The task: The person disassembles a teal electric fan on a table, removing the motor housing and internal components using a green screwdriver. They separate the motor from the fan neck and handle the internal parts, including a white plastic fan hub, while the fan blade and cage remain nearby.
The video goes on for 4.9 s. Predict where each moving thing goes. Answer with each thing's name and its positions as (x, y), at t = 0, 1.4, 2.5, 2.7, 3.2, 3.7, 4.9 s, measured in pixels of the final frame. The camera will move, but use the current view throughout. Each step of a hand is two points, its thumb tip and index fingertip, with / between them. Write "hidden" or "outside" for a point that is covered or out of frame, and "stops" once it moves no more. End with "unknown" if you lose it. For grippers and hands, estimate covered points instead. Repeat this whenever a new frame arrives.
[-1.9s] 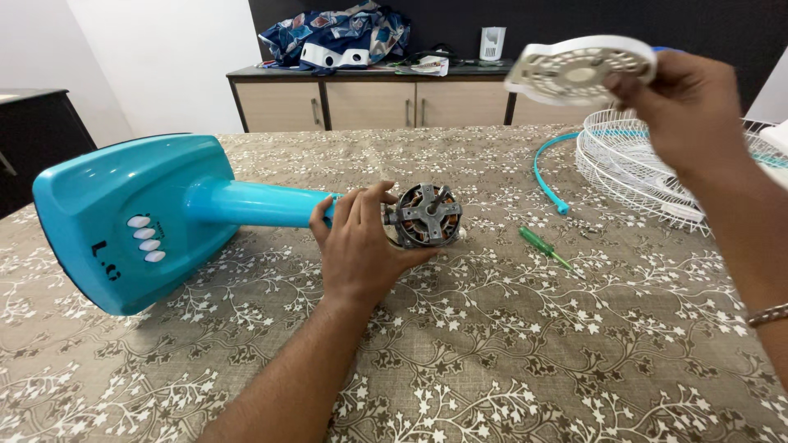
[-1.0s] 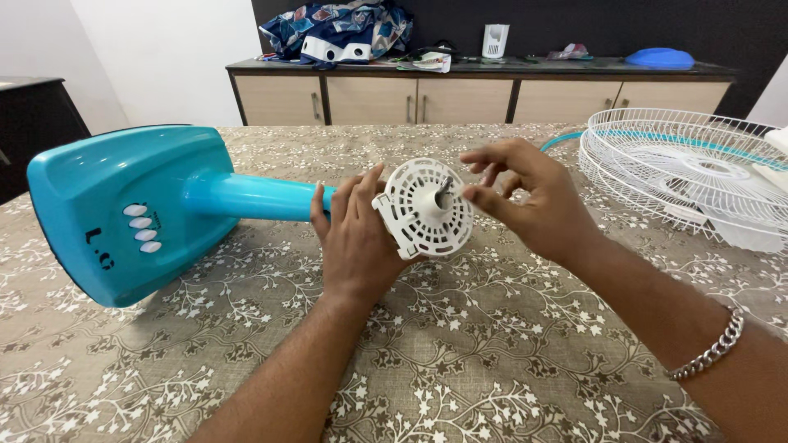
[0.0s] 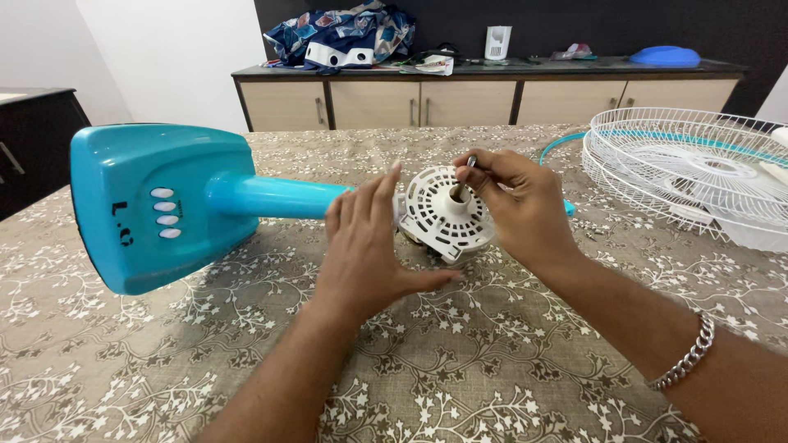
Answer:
left hand: (452, 282)/(388, 167) (462, 235)/(437, 167) (460, 222)/(424, 156) (460, 220)/(428, 162) (463, 225)/(438, 181) (464, 222)/(435, 173) (462, 210)/(444, 195)
right hand: (463, 177)/(455, 168) (462, 184)/(454, 171) (456, 197)/(456, 176) (457, 200)/(455, 175) (457, 198)/(457, 178) stops

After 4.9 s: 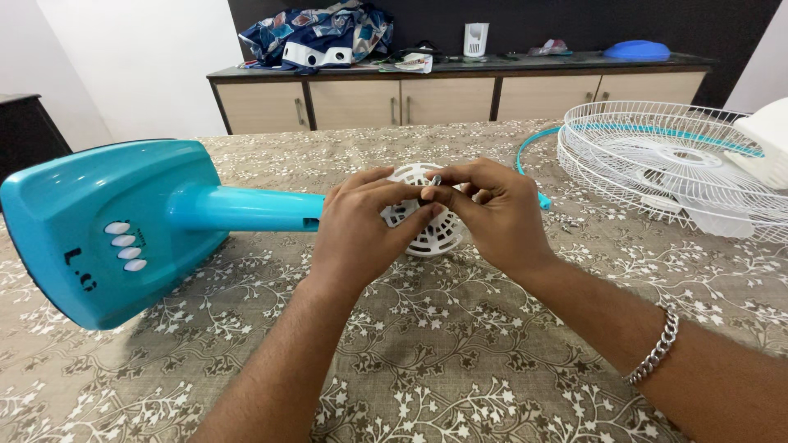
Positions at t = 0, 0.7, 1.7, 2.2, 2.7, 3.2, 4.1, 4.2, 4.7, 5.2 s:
left hand: (435, 210)/(418, 195) (437, 214)/(427, 203) stops
right hand: (433, 194)/(432, 179) (503, 140)/(464, 162) (428, 265)/(439, 180) (427, 264)/(445, 180) (426, 267)/(445, 181) (441, 247)/(460, 173) (592, 176)/(596, 182) (595, 177)/(597, 184) (581, 204)/(582, 198) (578, 230)/(576, 224)

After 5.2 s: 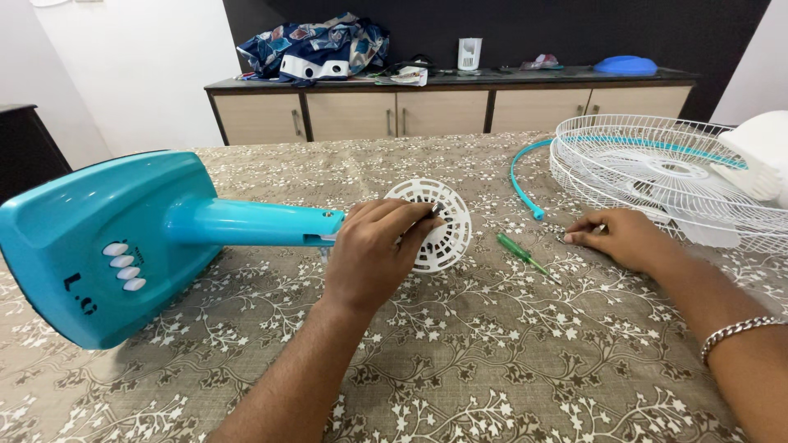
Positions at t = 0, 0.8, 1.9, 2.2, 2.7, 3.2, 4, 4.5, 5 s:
white slotted round motor cover: (427, 224) (424, 224) (428, 223) (425, 223) (424, 224) (423, 222) (433, 220) (435, 230) (444, 259)
left hand: (435, 222)/(428, 215) (435, 220)/(426, 213) (436, 220)/(427, 211) (435, 220)/(426, 212) (436, 219)/(427, 213) (435, 219)/(426, 212) (439, 217)/(394, 166) (454, 237)/(395, 165) (456, 286)/(416, 185)
right hand: (571, 239)/(569, 234) (570, 199)/(565, 193) (511, 192)/(503, 184) (487, 195)/(477, 186) (543, 220)/(544, 215) (569, 225)/(566, 222) (472, 199)/(464, 211) (482, 199)/(461, 217) (476, 214)/(460, 233)

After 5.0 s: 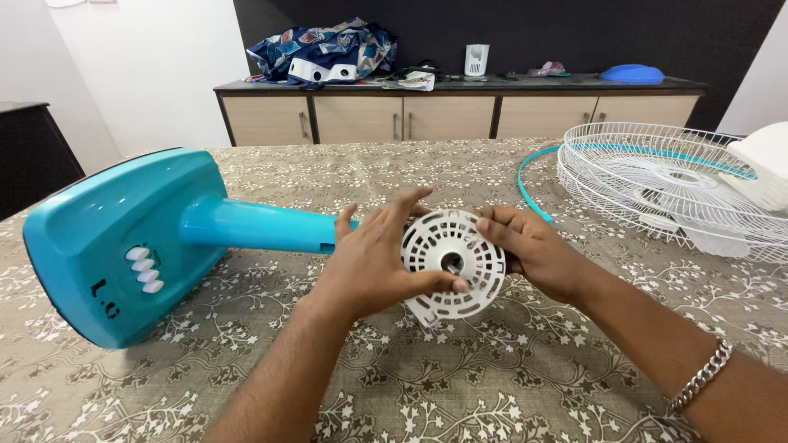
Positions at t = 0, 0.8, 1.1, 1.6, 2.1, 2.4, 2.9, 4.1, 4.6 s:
teal fan body with motor: (224, 224) (227, 220) (227, 220) (227, 220) (227, 220) (227, 220) (227, 220) (228, 222) (233, 202)
white slotted round motor cover: (453, 265) (610, 218) (618, 239) (630, 277) stops
left hand: (464, 291)/(424, 190) (390, 203)/(371, 194) (383, 206)/(368, 204) (380, 206)/(366, 206) (380, 205)/(366, 205) (377, 202)/(363, 205) (400, 221)/(382, 234) (282, 212)/(241, 247) (288, 198)/(312, 197)
right hand: (484, 220)/(467, 239) (626, 195)/(615, 202) (621, 213)/(611, 225) (605, 238)/(607, 231) (562, 246)/(564, 243) (571, 244)/(568, 240) (563, 247)/(564, 242) (458, 213)/(463, 226) (452, 244)/(459, 234)

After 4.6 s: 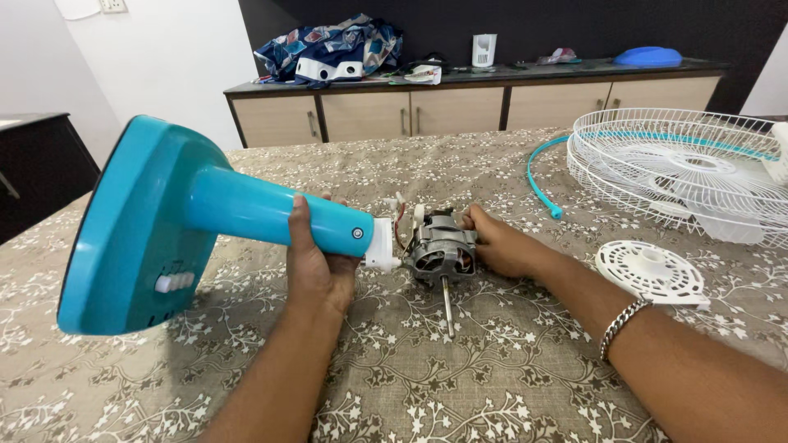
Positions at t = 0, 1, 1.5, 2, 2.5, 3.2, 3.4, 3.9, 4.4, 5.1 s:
teal fan body with motor: (240, 207) (232, 182) (228, 199) (257, 186) (305, 172) (305, 174) (297, 172) (308, 185) (346, 182) (369, 169)
left hand: (294, 200)/(318, 199) (215, 201)/(291, 181) (219, 220)/(300, 189) (317, 199)/(376, 199) (365, 201)/(382, 235) (387, 224)/(388, 240) (367, 204)/(391, 231) (377, 206)/(393, 212) (395, 217)/(388, 228) (432, 244)/(415, 203)
right hand: (461, 242)/(468, 232) (445, 170)/(461, 153) (437, 198)/(455, 180) (456, 193)/(468, 186) (453, 257)/(459, 242) (424, 315)/(438, 238) (418, 303)/(443, 235) (445, 230)/(482, 201) (473, 206)/(492, 213) (508, 194)/(463, 215)

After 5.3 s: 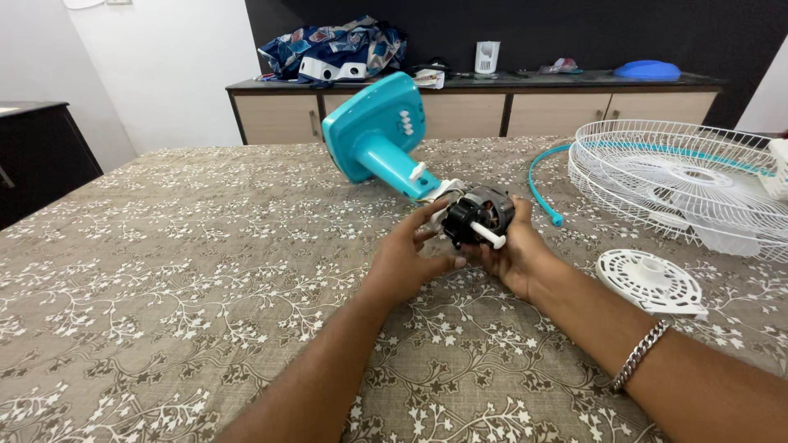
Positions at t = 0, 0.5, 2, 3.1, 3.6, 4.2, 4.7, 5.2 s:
teal fan body with motor: (387, 160) (379, 166) (312, 190) (254, 256) (257, 253) (251, 254) (252, 260) (251, 262)
left hand: (460, 269)/(442, 202) (460, 261)/(434, 217) (344, 182)/(353, 193) (328, 244)/(326, 260) (410, 271)/(411, 189) (437, 267)/(428, 200) (434, 262)/(432, 206) (436, 265)/(430, 221)
right hand: (521, 195)/(469, 223) (503, 199)/(467, 223) (493, 205)/(488, 213) (437, 271)/(452, 209) (442, 254)/(471, 219) (486, 194)/(495, 195) (481, 184)/(469, 176) (458, 210)/(451, 200)

